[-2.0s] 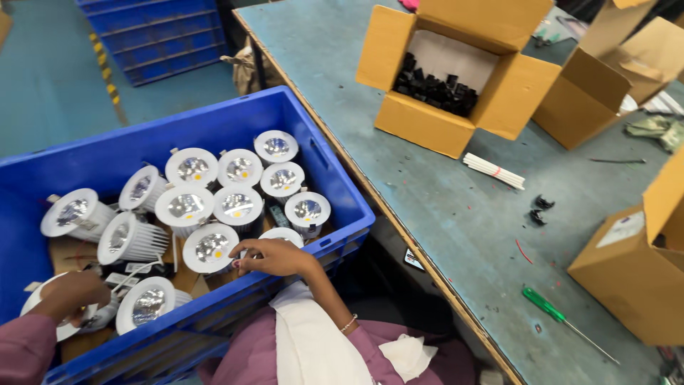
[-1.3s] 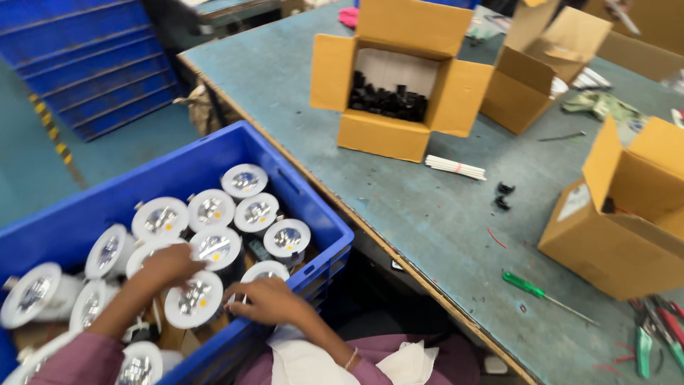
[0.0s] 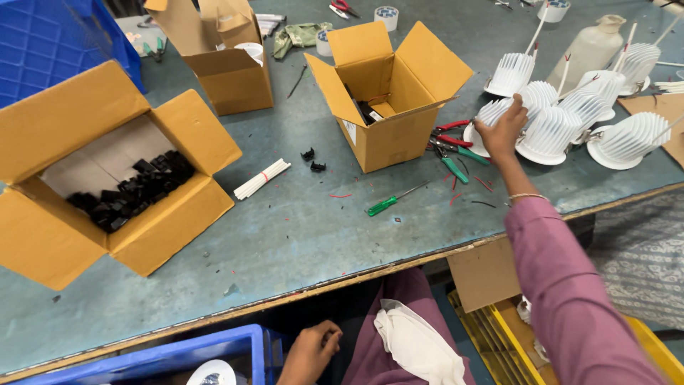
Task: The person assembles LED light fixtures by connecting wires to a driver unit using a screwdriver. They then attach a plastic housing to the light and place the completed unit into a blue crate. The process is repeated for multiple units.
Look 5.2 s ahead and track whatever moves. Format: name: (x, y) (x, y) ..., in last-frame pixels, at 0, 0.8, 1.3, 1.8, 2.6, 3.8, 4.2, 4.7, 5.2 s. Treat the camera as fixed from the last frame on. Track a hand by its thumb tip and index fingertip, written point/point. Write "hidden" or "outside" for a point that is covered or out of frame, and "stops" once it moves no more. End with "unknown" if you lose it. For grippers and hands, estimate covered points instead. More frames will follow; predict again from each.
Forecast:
white finned LED downlight with cable: (491, 126) (389, 304) (321, 307) (247, 237) (246, 216) (270, 204) (274, 202) stops
left hand: (338, 336)/(338, 336) (324, 320)/(366, 269) (318, 344)/(289, 269) (244, 256)/(241, 206) (289, 221)/(290, 204) (323, 228)/(325, 227) (331, 231)/(331, 231) (338, 236)/(337, 235) (335, 234)/(334, 235)
right hand: (468, 114)/(518, 79) (418, 333)/(441, 251) (376, 258)/(368, 232) (331, 223)/(325, 218) (337, 219)/(337, 219) (339, 232)/(340, 235) (341, 226)/(338, 225) (343, 226)/(345, 222) (398, 90)/(401, 93)

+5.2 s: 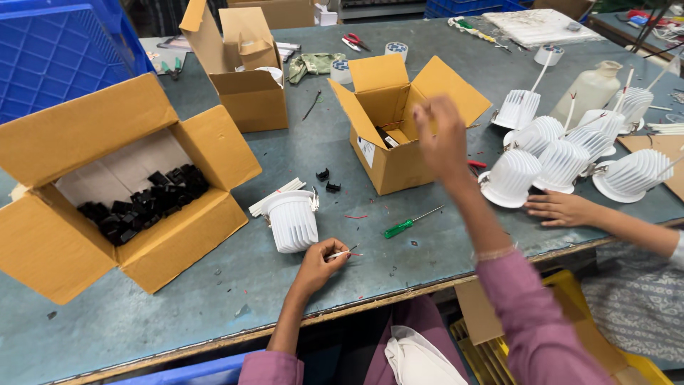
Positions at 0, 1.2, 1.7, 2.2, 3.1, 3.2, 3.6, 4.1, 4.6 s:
white finned LED downlight with cable: (292, 220) (294, 218) (293, 221) (294, 220) (316, 230) stops
black LED driver unit: hidden hidden (419, 244) (405, 266) stops
green-handled screwdriver: (410, 222) (410, 222) (410, 222) (401, 221) (390, 269) (399, 266) (473, 229) (424, 235) (419, 235)
left hand: (347, 256)/(346, 256) (351, 257)/(349, 256) (347, 255)/(349, 252) (352, 255)/(352, 253) (369, 263)/(371, 260) stops
right hand: (421, 114)/(424, 117) (375, 119)/(380, 119) (444, 233)/(433, 234) (395, 226)/(391, 217) (381, 264)/(384, 262) (387, 258)/(391, 257) (511, 203)/(485, 247) (449, 212)/(441, 245) (443, 212)/(435, 245)

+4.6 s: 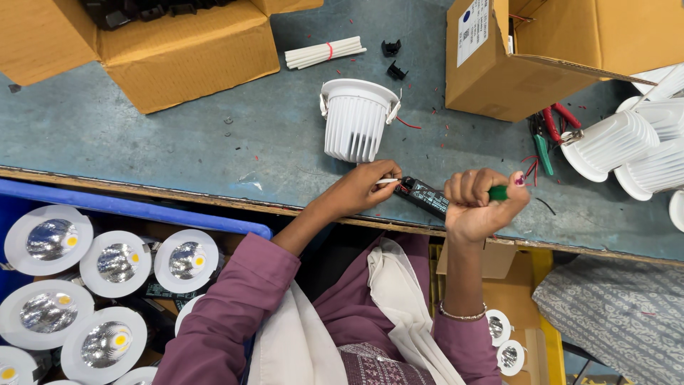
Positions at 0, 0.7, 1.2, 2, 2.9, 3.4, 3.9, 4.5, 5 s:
green-handled screwdriver: (484, 192) (477, 194) (472, 194) (480, 192) (464, 193) (469, 195) (473, 192) stops
right hand: (524, 176)/(486, 204) (515, 180)/(478, 206) (507, 180)/(472, 205) (519, 176)/(482, 203) (495, 178)/(465, 203) (505, 179)/(471, 204) (508, 176)/(473, 202) (507, 176)/(472, 200) (504, 170)/(472, 197)

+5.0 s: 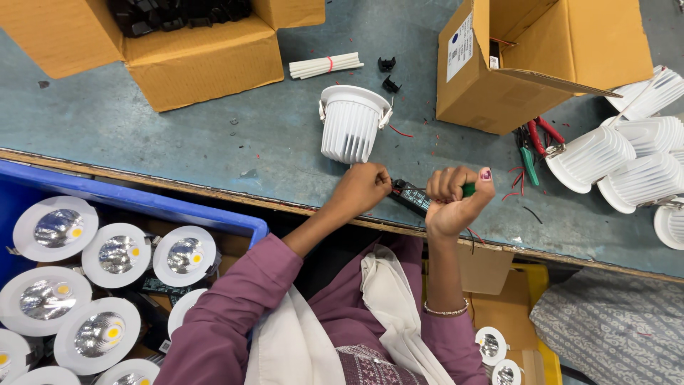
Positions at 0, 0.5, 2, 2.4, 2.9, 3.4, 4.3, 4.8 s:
green-handled screwdriver: (458, 189) (457, 187) (468, 201) (465, 203) (460, 198) (496, 184) (466, 171) (466, 171)
small black plastic end cap: (390, 84) (390, 84) (390, 84) (390, 84) (390, 84) (390, 84) (400, 90) (404, 153)
left hand: (387, 186)/(384, 184) (387, 186)/(384, 187) (383, 194)/(377, 193) (385, 201)/(388, 195) (390, 199)/(391, 194) (388, 196)/(388, 189) (383, 198)/(382, 191) (383, 200)/(381, 194)
right hand: (488, 174)/(460, 200) (486, 169)/(459, 196) (502, 189)/(469, 211) (497, 190)/(465, 214) (489, 184)/(462, 209) (526, 171)/(489, 193) (394, 93)/(398, 85) (409, 154)/(405, 145)

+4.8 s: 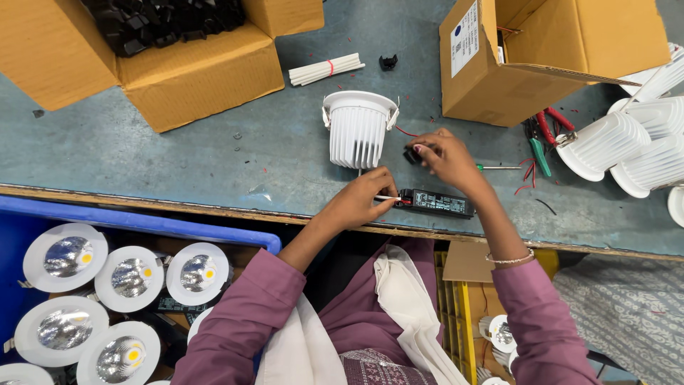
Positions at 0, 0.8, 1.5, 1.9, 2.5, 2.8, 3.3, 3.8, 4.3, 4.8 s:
white finned LED downlight with cable: (358, 129) (359, 130) (357, 130) (355, 125) (354, 123) (354, 124) (364, 102) (332, 107) (39, 309) outside
black LED driver unit: (436, 202) (435, 202) (435, 203) (434, 206) (427, 199) (430, 200) (431, 183) (432, 168) (309, 233) outside
small black plastic end cap: (413, 154) (408, 199) (405, 198) (399, 200) (401, 195) (404, 196) (406, 183) (409, 169) (285, 221) hidden
left hand: (395, 203)/(391, 197) (393, 204)/(390, 199) (397, 204)/(392, 192) (410, 211)/(401, 190) (415, 209)/(405, 187) (417, 207)/(407, 185) (399, 111)/(352, 50) (366, 112)/(302, 58) (120, 334)/outside outside
right hand: (417, 153)/(412, 144) (410, 214)/(405, 187) (407, 211)/(405, 191) (406, 219)/(419, 190) (422, 210)/(439, 190) (423, 209)/(441, 190) (432, 194)/(446, 182) (425, 172)/(439, 163) (316, 234)/(306, 241) outside

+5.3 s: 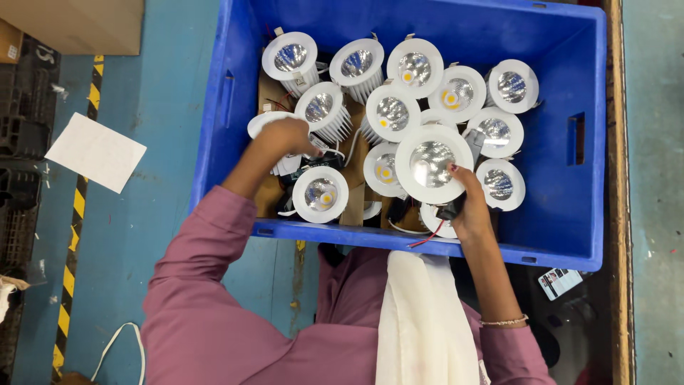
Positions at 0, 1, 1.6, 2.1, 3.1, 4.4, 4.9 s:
white finned LED downlight with cable: (434, 165) (428, 168) (439, 164) (451, 163) (433, 174) (380, 209) (365, 206)
black LED driver unit: (457, 190) (471, 171) (481, 174) (489, 176) (474, 175) (427, 195) (409, 213)
small black plastic end cap: hidden (486, 138) (504, 142) (517, 147) (489, 142) (410, 180) hidden
white LED downlight with reflector: (277, 133) (274, 146) (277, 154) stops
white LED downlight with reflector: (386, 169) (386, 169) (387, 169) (390, 169) hidden (414, 165) (414, 165)
left hand: (315, 159)/(294, 148) (299, 161)/(289, 137) (376, 168)/(357, 141) (383, 169)/(385, 150) (398, 164)/(404, 146) (374, 195)/(388, 190) (364, 188)/(378, 183)
right hand: (456, 167)/(443, 161) (452, 173)/(451, 157) (464, 172)/(464, 157) (476, 169)/(476, 155) (458, 176)/(455, 161) (429, 218)/(440, 193) (403, 236)/(412, 218)

